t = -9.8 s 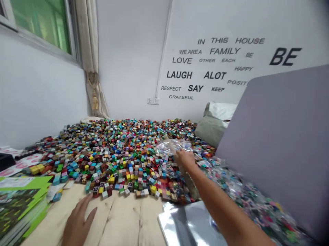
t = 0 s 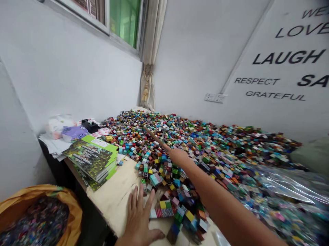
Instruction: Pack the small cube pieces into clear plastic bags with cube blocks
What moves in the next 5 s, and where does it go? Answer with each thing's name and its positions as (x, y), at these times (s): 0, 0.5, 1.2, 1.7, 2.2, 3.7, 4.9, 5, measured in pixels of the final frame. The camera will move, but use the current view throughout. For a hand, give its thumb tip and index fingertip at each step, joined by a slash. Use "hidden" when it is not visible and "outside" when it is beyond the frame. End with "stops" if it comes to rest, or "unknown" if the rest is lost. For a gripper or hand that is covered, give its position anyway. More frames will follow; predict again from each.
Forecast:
long flat stick: (162, 144) (220, 196) (246, 164) stops
bunch of small colorful cubes: (166, 207) (167, 211) (184, 220) (186, 231) outside (178, 242) outside outside
left hand: (160, 239)/(151, 192) (160, 223)/(154, 191) outside/(171, 206) (179, 241)/(185, 220) outside/(184, 233) outside outside/(173, 237) outside/(172, 236)
right hand: (171, 153)/(164, 144) outside/(251, 222) outside/(203, 218) (197, 244)/(186, 222) outside/(184, 227) outside outside outside

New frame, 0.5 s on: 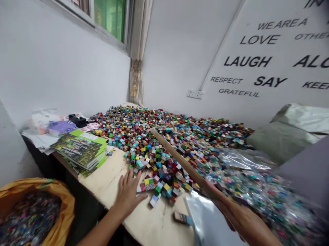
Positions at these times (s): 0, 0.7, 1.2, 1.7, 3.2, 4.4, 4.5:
long flat stick: (191, 171) (211, 146) stops
bunch of small colorful cubes: (151, 185) (162, 189) (164, 196) (163, 208) (157, 204) (159, 208) (158, 208)
left hand: (144, 195)/(140, 172) (154, 208)/(153, 180) (158, 204)/(163, 189) (164, 226)/(161, 197) (151, 222)/(155, 210) (151, 216)/(153, 201) (149, 212)/(153, 201)
right hand: (215, 199)/(207, 183) (183, 208)/(176, 185) (171, 204)/(164, 191) (167, 216)/(163, 194) (161, 221)/(157, 207) (168, 223)/(167, 206) (166, 222)/(162, 208)

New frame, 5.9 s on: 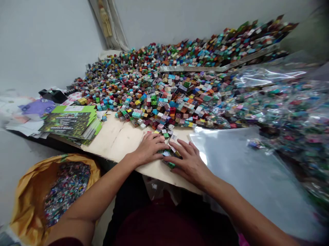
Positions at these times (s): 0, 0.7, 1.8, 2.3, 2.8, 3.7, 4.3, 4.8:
bunch of small colorful cubes: (168, 154) (166, 156) (162, 160) (164, 161) (165, 159) (169, 160) (169, 161) (174, 159)
left hand: (165, 157)/(170, 149) (165, 165)/(166, 150) (163, 167)/(162, 154) (167, 181)/(165, 154) (163, 165)/(165, 153) (168, 166)/(172, 158) (172, 166)/(174, 155) (170, 165)/(173, 150)
right hand: (172, 167)/(164, 158) (166, 162)/(167, 150) (171, 159)/(168, 154) (179, 157)/(174, 144) (169, 162)/(166, 153) (174, 169)/(172, 154) (198, 145)/(196, 130) (183, 168)/(177, 154)

